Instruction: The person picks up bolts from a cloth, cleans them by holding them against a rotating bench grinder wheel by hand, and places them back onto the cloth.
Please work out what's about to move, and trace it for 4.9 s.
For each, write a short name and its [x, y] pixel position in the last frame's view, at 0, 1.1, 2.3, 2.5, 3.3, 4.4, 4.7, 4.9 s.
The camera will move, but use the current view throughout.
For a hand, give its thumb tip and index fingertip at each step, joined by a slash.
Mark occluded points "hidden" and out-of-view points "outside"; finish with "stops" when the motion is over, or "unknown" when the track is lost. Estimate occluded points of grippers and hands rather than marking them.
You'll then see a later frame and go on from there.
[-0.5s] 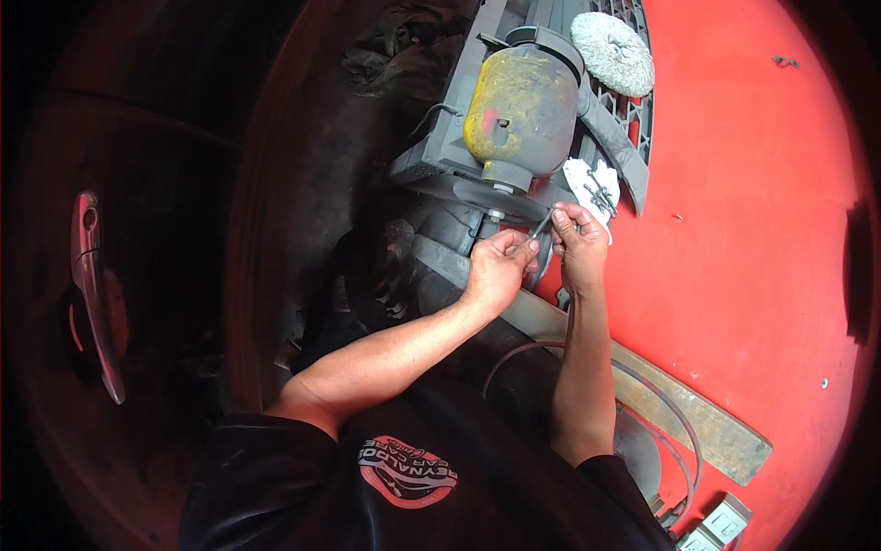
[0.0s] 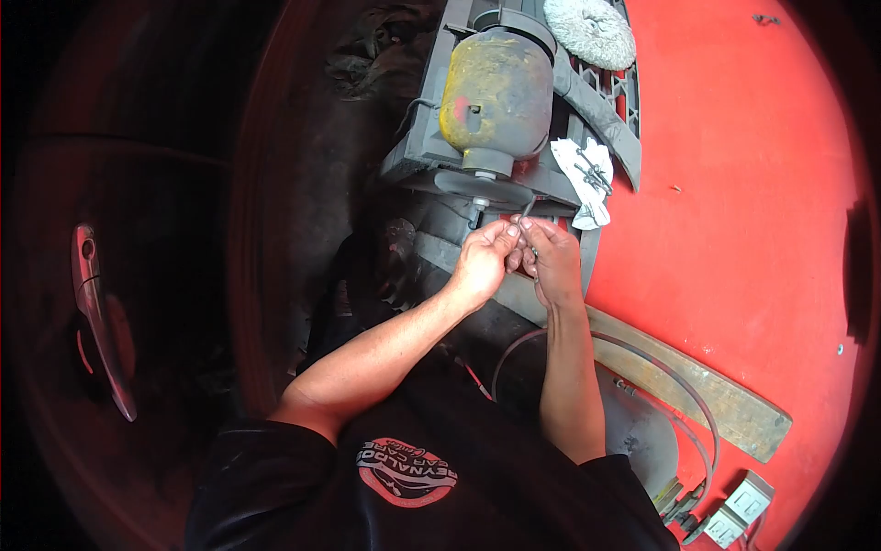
right hand: [525, 222]/[513, 223] [523, 219]/[514, 227] [522, 224]/[523, 241] [525, 220]/[521, 233] [517, 223]/[518, 237] [518, 228]/[512, 236] [516, 221]/[516, 235] [512, 219]/[518, 231]

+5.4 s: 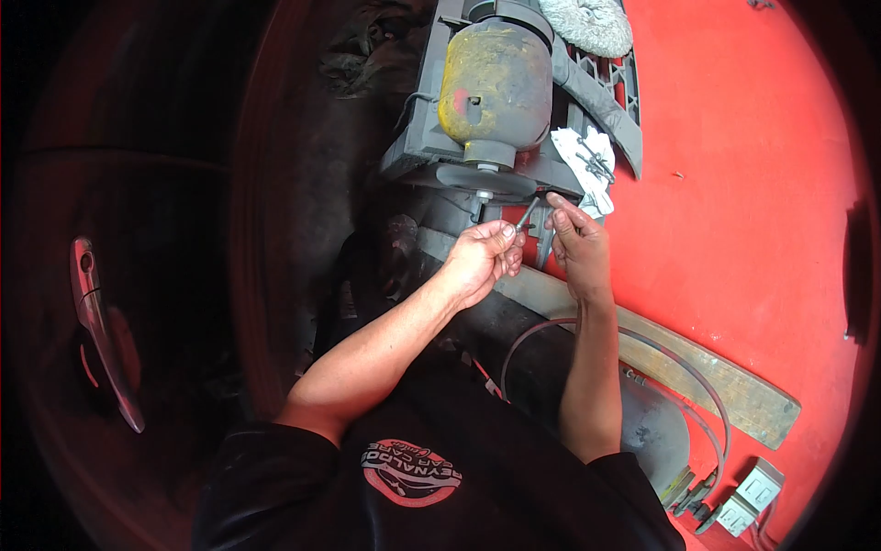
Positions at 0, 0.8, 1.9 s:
dark metal bolt: [526, 215] [532, 196] [572, 228]
left hand: [513, 225]/[520, 242] [522, 211]/[526, 221] [558, 239]/[553, 234]
right hand: [555, 213]/[548, 203] [549, 182]/[544, 180] [582, 225]/[578, 213]

